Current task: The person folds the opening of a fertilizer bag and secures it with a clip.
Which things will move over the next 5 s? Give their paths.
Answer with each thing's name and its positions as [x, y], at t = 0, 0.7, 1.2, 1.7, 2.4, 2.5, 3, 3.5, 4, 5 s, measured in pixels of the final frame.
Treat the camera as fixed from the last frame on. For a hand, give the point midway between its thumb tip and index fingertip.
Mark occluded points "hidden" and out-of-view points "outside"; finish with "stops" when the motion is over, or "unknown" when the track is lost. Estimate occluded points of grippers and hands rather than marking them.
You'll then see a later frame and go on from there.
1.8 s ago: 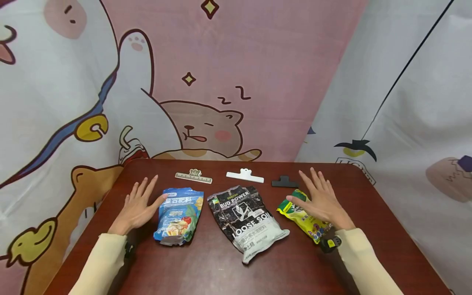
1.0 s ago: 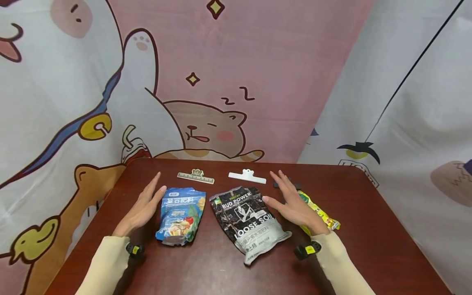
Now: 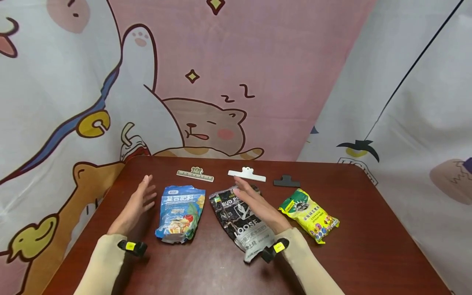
blue fertilizer bag: [180, 214] [180, 214] [180, 214] [180, 214] [181, 213] [180, 213] [180, 213] [180, 210] [180, 205] [180, 197]
left hand: [154, 177] [157, 179] [164, 185] [165, 192] [165, 198] [165, 198] [167, 197] [168, 192] [166, 184] [163, 176]
right hand: [239, 183] [218, 185] [209, 188] [207, 191] [210, 193] [210, 193] [207, 197] [206, 194] [207, 186] [206, 177]

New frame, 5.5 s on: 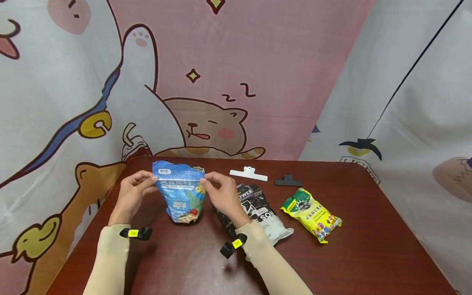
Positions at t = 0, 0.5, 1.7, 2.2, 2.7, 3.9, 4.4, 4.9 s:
blue fertilizer bag: [181, 195] [181, 198] [181, 202] [182, 204] [182, 205] [180, 209] stops
left hand: [161, 177] [157, 185] [160, 185] [160, 189] [161, 192] [180, 192] stops
right hand: [205, 180] [203, 185] [197, 187] [197, 189] [198, 190] [180, 190] [182, 190] [184, 192]

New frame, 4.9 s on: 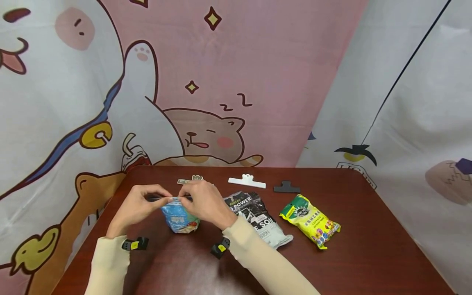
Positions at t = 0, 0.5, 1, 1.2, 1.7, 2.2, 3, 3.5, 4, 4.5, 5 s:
left hand: [176, 199] [177, 200] [172, 200] [173, 200] [169, 200] [169, 199] [165, 199] [164, 200] [160, 199] stops
right hand: [184, 199] [185, 199] [188, 199] [188, 198] [191, 198] [192, 197] [195, 198] [196, 198] [199, 197] stops

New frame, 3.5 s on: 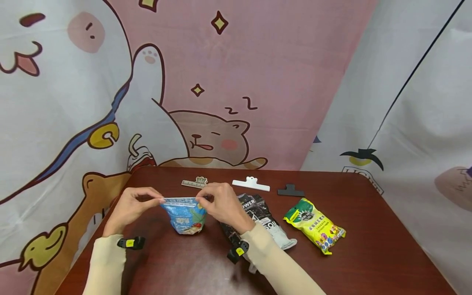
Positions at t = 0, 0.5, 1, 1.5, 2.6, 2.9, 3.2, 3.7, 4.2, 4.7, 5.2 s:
right hand: [200, 199] [203, 198] [205, 199] [206, 200] [203, 183] [202, 180] [202, 180] [206, 182] [208, 181] [205, 181] [204, 180]

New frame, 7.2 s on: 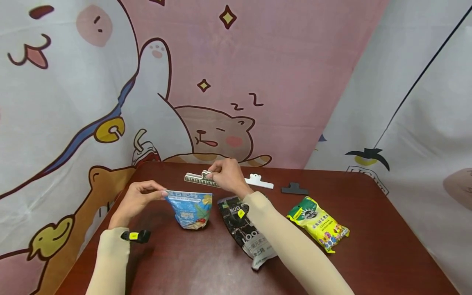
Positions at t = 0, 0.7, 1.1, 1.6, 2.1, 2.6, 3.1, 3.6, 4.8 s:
beige patterned bag clip: [203, 178] [201, 179] [197, 181] [189, 187] [184, 189] [181, 191] [180, 192] [179, 192] [186, 193]
right hand: [212, 174] [211, 174] [207, 177] [199, 182] [194, 186] [191, 188] [188, 188] [187, 188] [206, 188]

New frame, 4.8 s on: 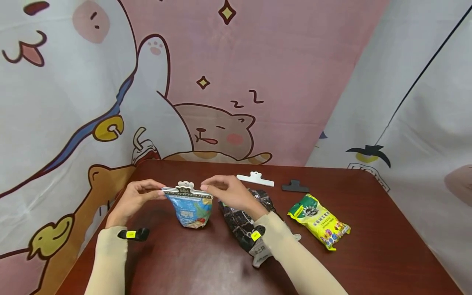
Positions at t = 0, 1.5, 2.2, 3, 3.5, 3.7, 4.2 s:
blue fertilizer bag: [191, 211] [188, 212] [182, 215] [179, 219] stops
left hand: [168, 191] [171, 188] [170, 191] [172, 200] [172, 201] [172, 201] [171, 192]
right hand: [206, 186] [207, 191] [205, 191] [207, 201] [206, 204] [204, 206] [202, 196]

